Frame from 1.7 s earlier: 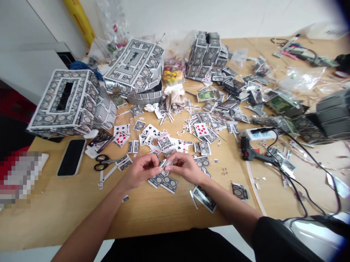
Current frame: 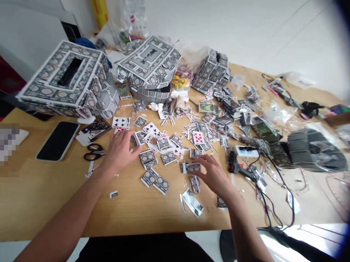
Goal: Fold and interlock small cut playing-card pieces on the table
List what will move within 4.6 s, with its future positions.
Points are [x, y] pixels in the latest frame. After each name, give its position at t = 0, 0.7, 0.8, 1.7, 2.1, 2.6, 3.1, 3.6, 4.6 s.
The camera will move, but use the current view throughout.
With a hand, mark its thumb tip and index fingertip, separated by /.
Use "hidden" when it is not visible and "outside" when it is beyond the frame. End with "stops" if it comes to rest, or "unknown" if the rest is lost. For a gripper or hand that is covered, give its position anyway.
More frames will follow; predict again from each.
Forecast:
grey patterned card piece: [192, 168] [155, 149] [153, 147] [155, 150] [158, 150] [159, 151] [159, 151] [161, 150] [164, 149]
cut playing-card piece: hidden [146, 146] [146, 147] [148, 152] [141, 140] [147, 148] [145, 146] [146, 147] [153, 150]
left hand: [140, 146]/[137, 134] [147, 150]/[150, 138] [146, 151]/[152, 139] [141, 148]/[147, 148] [145, 143]/[142, 145] [145, 149]/[146, 147] [147, 147]/[145, 146] [148, 148]/[146, 146] [148, 152]/[150, 145]
right hand: [193, 170]/[191, 163] [155, 147]/[157, 149] [153, 150]/[154, 151] [156, 155]/[155, 154] [153, 156]/[155, 150] [153, 154]/[155, 148] [153, 154]/[154, 149] [157, 152]/[157, 145] [158, 149]/[157, 146]

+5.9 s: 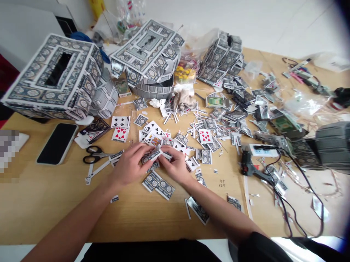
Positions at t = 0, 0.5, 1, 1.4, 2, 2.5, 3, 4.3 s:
grey patterned card piece: [165, 154] [163, 152] [163, 152] [164, 150] [162, 150] [162, 151] [162, 151] [156, 153]
cut playing-card piece: [151, 156] [145, 150] [146, 151] [147, 153] [147, 158] [148, 160] [148, 160] [148, 155]
left hand: [150, 155]/[155, 148] [148, 151]/[147, 153] [149, 152]/[148, 151] [151, 154]/[150, 153] [150, 156]/[149, 159] [148, 159]/[149, 161] [149, 159]/[149, 160] [152, 157]/[155, 151]
right hand: [158, 154]/[155, 152] [157, 157]/[161, 148] [157, 155]/[159, 147] [158, 152]/[160, 147] [156, 154]/[157, 147] stops

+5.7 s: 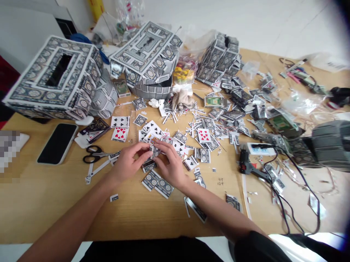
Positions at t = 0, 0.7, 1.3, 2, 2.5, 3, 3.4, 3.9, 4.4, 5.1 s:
grey patterned card piece: [155, 151] [156, 151] [154, 151] [154, 153] [157, 152] [157, 151] [166, 144] [165, 141] hidden hidden
left hand: [151, 153]/[152, 148] [151, 153]/[149, 155] [152, 152]/[148, 155] [149, 152]/[145, 157] [152, 153]/[148, 156] [149, 152]/[148, 155] [141, 149]/[146, 151] [140, 151]/[145, 157] [154, 158]/[153, 141] [156, 163]/[157, 143]
right hand: [155, 157]/[154, 145] [154, 158]/[154, 146] [154, 158]/[153, 147] [152, 159]/[152, 148] [152, 159]/[154, 148] [157, 152]/[156, 150] [173, 136]/[174, 143] [168, 146]/[164, 145] [163, 146]/[164, 147] [157, 165]/[159, 141]

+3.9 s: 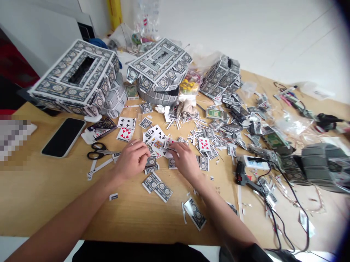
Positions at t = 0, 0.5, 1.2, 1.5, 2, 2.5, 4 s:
grey card piece with red pips: hidden [153, 156] [150, 157] [149, 152] [140, 135] [145, 135] [150, 149]
grey patterned half card: hidden [165, 152] [162, 153] [164, 156] [164, 159] [168, 153] [162, 151]
left hand: [144, 152]/[149, 158] [158, 160]/[160, 143] [159, 165]/[162, 146] [154, 157]/[155, 142] [143, 139]/[142, 132] [146, 141]/[143, 135] [148, 142]/[149, 154]
right hand: [170, 150]/[167, 149] [168, 149]/[168, 150] [161, 166]/[164, 144] [169, 161]/[167, 146] [158, 161]/[157, 152] [163, 154]/[164, 147] [161, 155]/[153, 150]

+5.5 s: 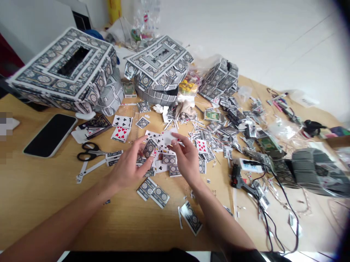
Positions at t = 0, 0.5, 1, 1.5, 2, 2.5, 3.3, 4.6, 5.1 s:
grey card piece with red pips: [150, 148] [156, 161] [155, 160] [154, 153] [154, 153] [154, 153] [154, 155] [150, 151] hidden
grey patterned half card: [169, 138] [168, 149] [166, 149] [166, 149] [168, 151] [168, 151] [165, 151] [158, 149] [157, 152]
left hand: [152, 157]/[148, 137] [154, 171]/[163, 149] [153, 171]/[159, 147] [151, 158]/[153, 146] [153, 157]/[153, 147] [154, 160]/[155, 146] [153, 154]/[158, 160] [152, 158]/[151, 144] [149, 154]/[153, 144]
right hand: [171, 141]/[172, 134] [166, 145]/[176, 144] [164, 146]/[165, 144] [164, 149]/[159, 146] [164, 150]/[160, 146] [164, 150]/[159, 146] [162, 150]/[161, 148] [154, 155]/[154, 143] [150, 159]/[154, 146]

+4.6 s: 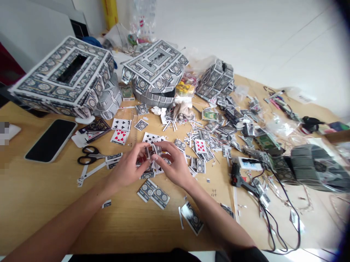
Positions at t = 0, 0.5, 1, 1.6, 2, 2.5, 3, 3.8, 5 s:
grey patterned half card: [156, 151] [156, 153] [155, 155] [155, 156] [153, 158] [155, 159] [168, 159] hidden hidden
left hand: [151, 159]/[150, 146] [148, 156]/[152, 146] [152, 155]/[150, 146] [151, 157]/[149, 148] [151, 157]/[150, 149] [152, 157]/[148, 161] [144, 158]/[149, 158] [155, 164]/[150, 150] [147, 149]/[143, 142]
right hand: [152, 157]/[153, 145] [149, 161]/[152, 147] [148, 165]/[150, 147] [149, 165]/[147, 148] [148, 167]/[144, 150] [148, 164]/[149, 151] [192, 158]/[200, 153] [159, 149]/[158, 142] [156, 151]/[156, 138]

